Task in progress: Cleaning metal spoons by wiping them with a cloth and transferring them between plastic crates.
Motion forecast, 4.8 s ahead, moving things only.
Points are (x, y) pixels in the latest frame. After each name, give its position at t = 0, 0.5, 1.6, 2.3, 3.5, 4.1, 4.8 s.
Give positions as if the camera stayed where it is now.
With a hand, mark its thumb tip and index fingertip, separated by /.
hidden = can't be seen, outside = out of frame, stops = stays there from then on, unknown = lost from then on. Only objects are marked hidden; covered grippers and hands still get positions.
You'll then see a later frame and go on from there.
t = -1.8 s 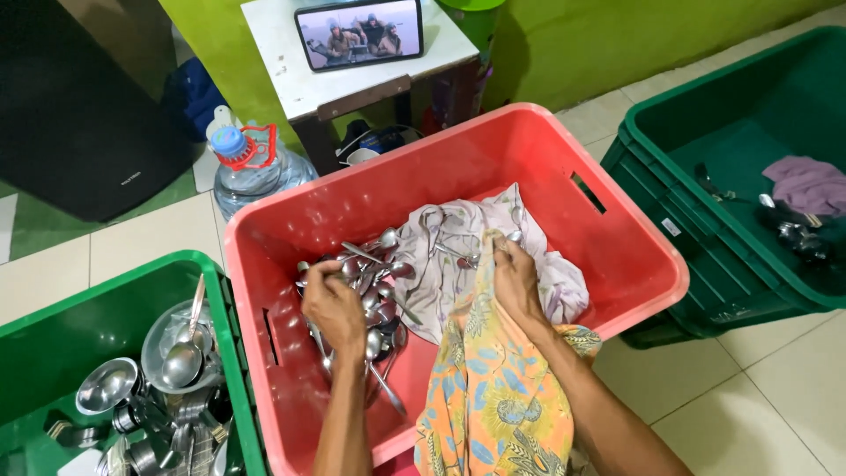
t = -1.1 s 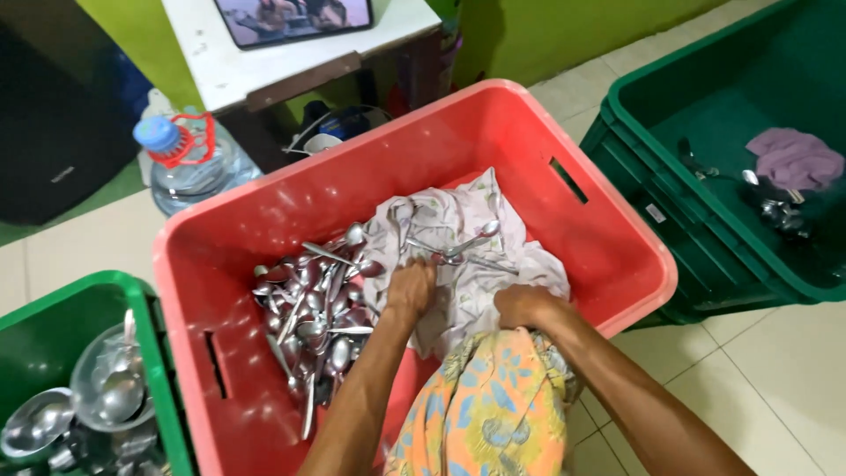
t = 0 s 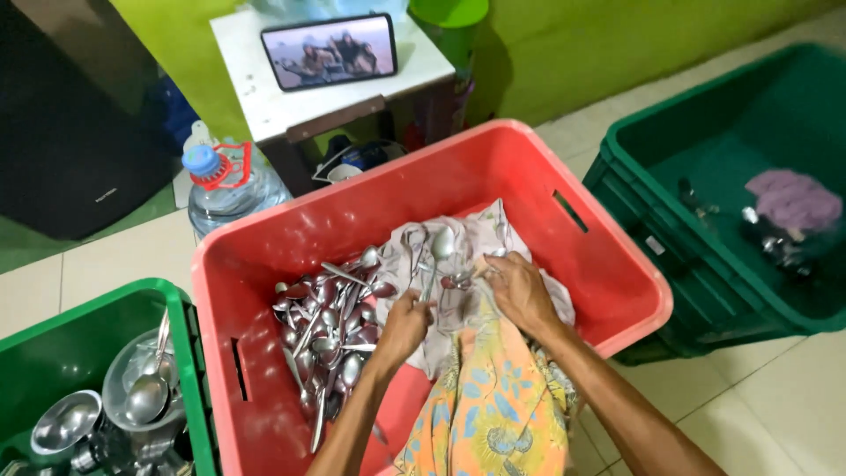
orange floral cloth: (489, 401) (483, 408) (481, 417) (478, 423) (483, 396) (485, 393) (480, 421)
metal spoon: (436, 260) (434, 285) (433, 273) (417, 269) (454, 265) (427, 280) (413, 268)
left hand: (424, 306)/(435, 306) (417, 308)/(422, 327) (418, 312)/(427, 314) (408, 307)/(416, 305) (428, 306)/(399, 291) (405, 307)/(425, 302) (412, 304)/(415, 286)
right hand: (495, 279)/(486, 267) (454, 272)/(449, 263) (444, 279)/(425, 273) (426, 285)/(423, 279) (467, 269)/(461, 268) (505, 250)/(492, 249) (420, 299)/(412, 295)

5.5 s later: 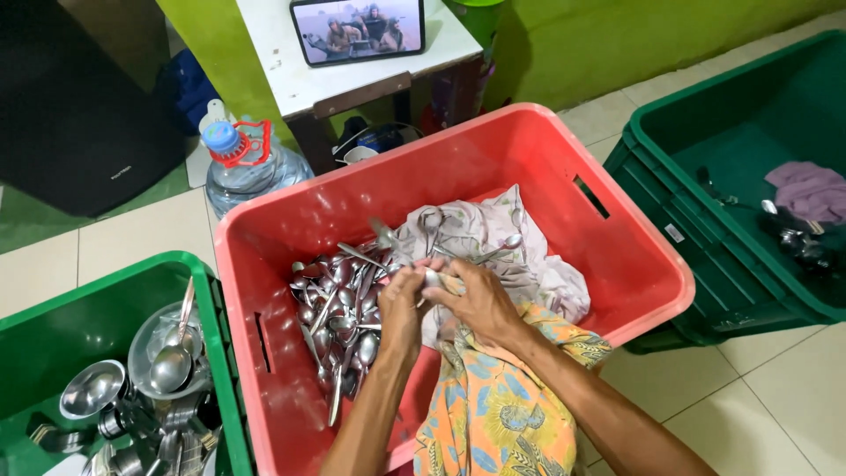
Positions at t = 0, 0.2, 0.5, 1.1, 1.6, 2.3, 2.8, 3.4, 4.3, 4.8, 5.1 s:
orange floral cloth: (500, 397) (506, 404) (503, 404) (506, 384) (507, 404) (513, 381) (507, 372) (509, 377) (509, 370) (504, 382) (506, 368)
metal spoon: (403, 254) (406, 254) (445, 257) (385, 278) hidden hidden hidden hidden hidden hidden hidden
metal spoon: hidden hidden hidden hidden hidden hidden (442, 229) (456, 256) (482, 258) (479, 256) (458, 268)
left hand: (421, 269)/(429, 267) (413, 272)/(423, 257) (424, 279)/(442, 298) (393, 280)/(398, 274) (437, 289)/(430, 277) (467, 268)/(455, 269) (451, 249)/(448, 249) (467, 258)/(468, 256) (484, 285)/(479, 285) (465, 280)/(468, 290) (443, 259)/(454, 280)
right hand: (418, 293)/(437, 284) (444, 278)/(441, 270) (448, 281)/(434, 278) (516, 247)/(514, 237) (516, 318)/(520, 323) (497, 331)/(500, 322) (485, 281)/(481, 277) (474, 271)/(469, 256) (490, 241)/(488, 235) (480, 248)/(479, 242) (493, 238)/(492, 236)

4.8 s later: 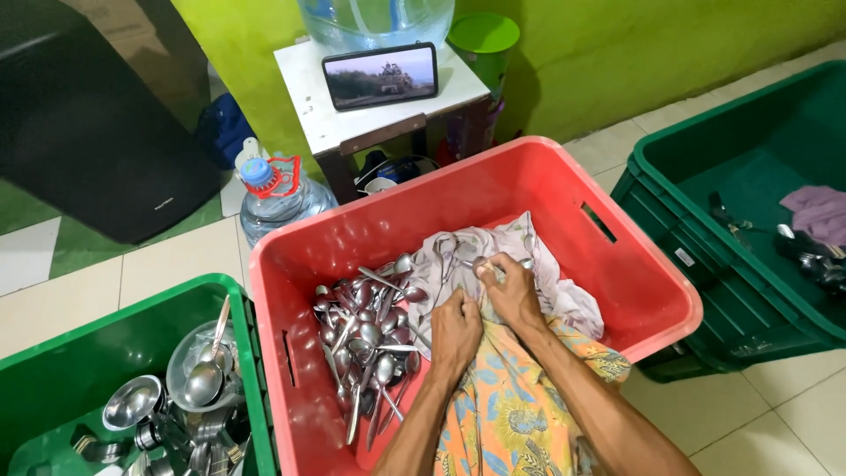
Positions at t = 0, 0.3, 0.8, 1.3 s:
metal spoon: (481, 280) (461, 291) (455, 268) (465, 276)
left hand: (468, 303)/(471, 313) (446, 282)/(457, 303) (449, 294)/(466, 301) (460, 294)/(468, 311)
right hand: (483, 273)/(482, 267) (495, 263)/(495, 261) (500, 261)/(494, 250) (474, 277)/(466, 268)

